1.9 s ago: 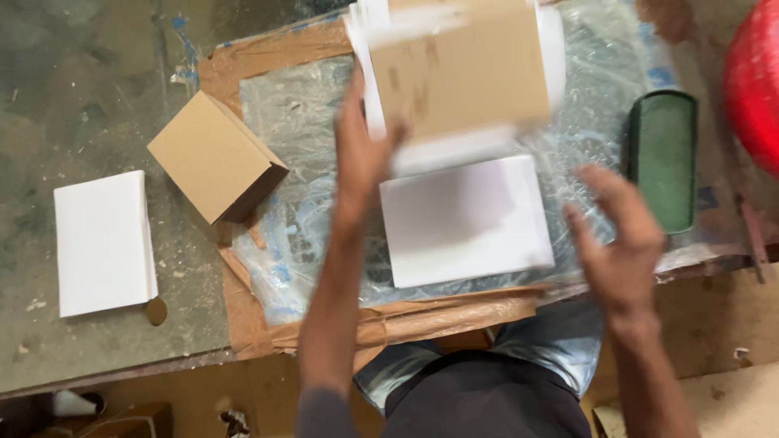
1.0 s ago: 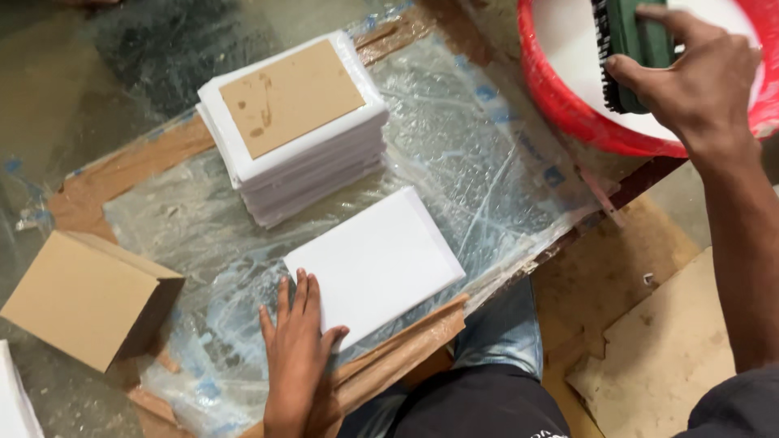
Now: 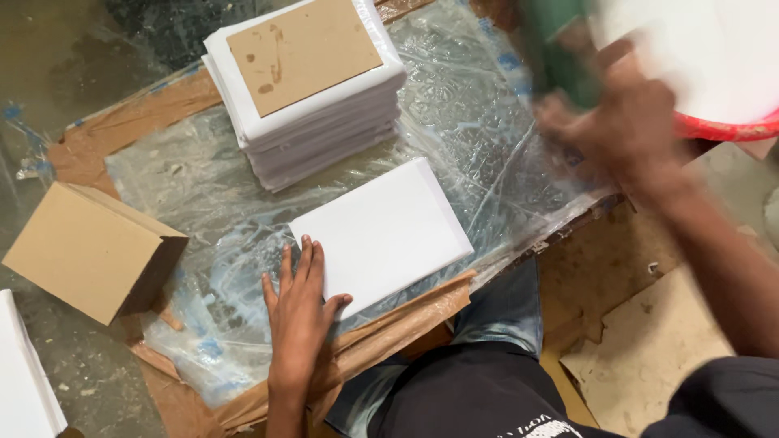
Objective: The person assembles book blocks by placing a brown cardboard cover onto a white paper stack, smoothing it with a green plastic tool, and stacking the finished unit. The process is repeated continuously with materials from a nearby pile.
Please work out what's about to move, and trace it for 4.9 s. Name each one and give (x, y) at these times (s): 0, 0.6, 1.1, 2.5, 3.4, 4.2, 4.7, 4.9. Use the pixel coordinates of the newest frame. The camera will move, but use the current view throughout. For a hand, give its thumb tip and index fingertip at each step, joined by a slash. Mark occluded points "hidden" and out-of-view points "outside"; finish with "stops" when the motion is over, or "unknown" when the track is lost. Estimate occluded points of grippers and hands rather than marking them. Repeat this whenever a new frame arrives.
green scrub brush: (560, 43) (522, 110) (453, 189) (506, 145) stops
brown cardboard cover: (82, 253) (82, 253) (82, 253) (377, 255) stops
left hand: (351, 300)/(315, 242) (349, 301)/(314, 242) (341, 298)/(325, 241) (351, 309)/(358, 274) (326, 263)/(289, 246) (291, 254)/(279, 247) (301, 259)/(293, 259) (300, 257)/(280, 247)
right hand: (549, 117)/(564, 68) (518, 150)/(526, 108) (443, 233)/(440, 177) (437, 239)/(423, 217) (389, 276)/(380, 248) stops

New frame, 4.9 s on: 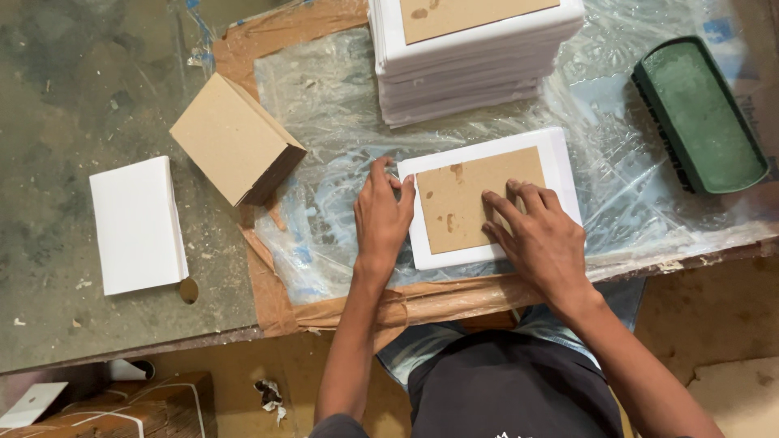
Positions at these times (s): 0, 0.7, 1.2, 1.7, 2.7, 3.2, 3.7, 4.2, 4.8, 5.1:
green scrub brush: (700, 116) (700, 116) (700, 116) (700, 116) (646, 136) (458, 140) (657, 119) stops
brown cardboard cover: (482, 201) (482, 201) (482, 203) (443, 139) (455, 16) stops
white paper sheet: (486, 198) (486, 198) (488, 202) (438, 147) (461, 25) stops
brown cardboard cover: (229, 139) (229, 139) (229, 139) (229, 139) (229, 139) (229, 139) (222, 122) (231, 114) (233, 120) (235, 112)
left hand: (407, 179)/(391, 165) (410, 185)/(402, 181) (414, 188)/(403, 185) (399, 180)/(366, 135) (458, 250)/(463, 208) (469, 286)/(475, 259) (275, 129)/(247, 144) (295, 114)/(267, 129) (285, 120)/(269, 123) (288, 109)/(279, 116)
right hand: (488, 226)/(488, 196) (488, 228)/(487, 198) (488, 228)/(490, 193) (577, 231)/(580, 197) (579, 181)/(619, 118) (467, 191)/(495, 141) (554, 203)/(568, 154) (527, 232)/(527, 192) (516, 260)/(509, 225) (541, 262)/(534, 226)

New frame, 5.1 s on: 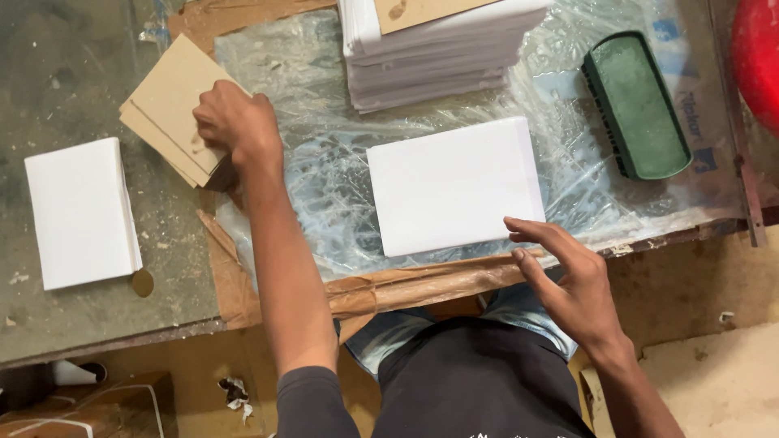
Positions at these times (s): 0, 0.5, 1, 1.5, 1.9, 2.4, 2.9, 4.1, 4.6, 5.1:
brown cardboard cover: (192, 101) (197, 109) (193, 99) (188, 94) (445, 177) (440, 197) (440, 198) (442, 188) stops
left hand: (252, 102)/(242, 109) (257, 108)/(233, 121) (237, 110)/(223, 115) (224, 88)/(224, 96) (387, 216)/(400, 186) (404, 255)/(419, 221) (400, 258)/(419, 222) (389, 198)/(375, 183) (415, 220)/(371, 155) (411, 224)/(366, 167)
right hand: (516, 255)/(509, 219) (497, 264)/(486, 230) (494, 262)/(481, 231) (499, 263)/(489, 231) (526, 208)/(518, 178) (502, 223)/(507, 189) (508, 218)/(507, 186) (448, 218)/(450, 184) stops

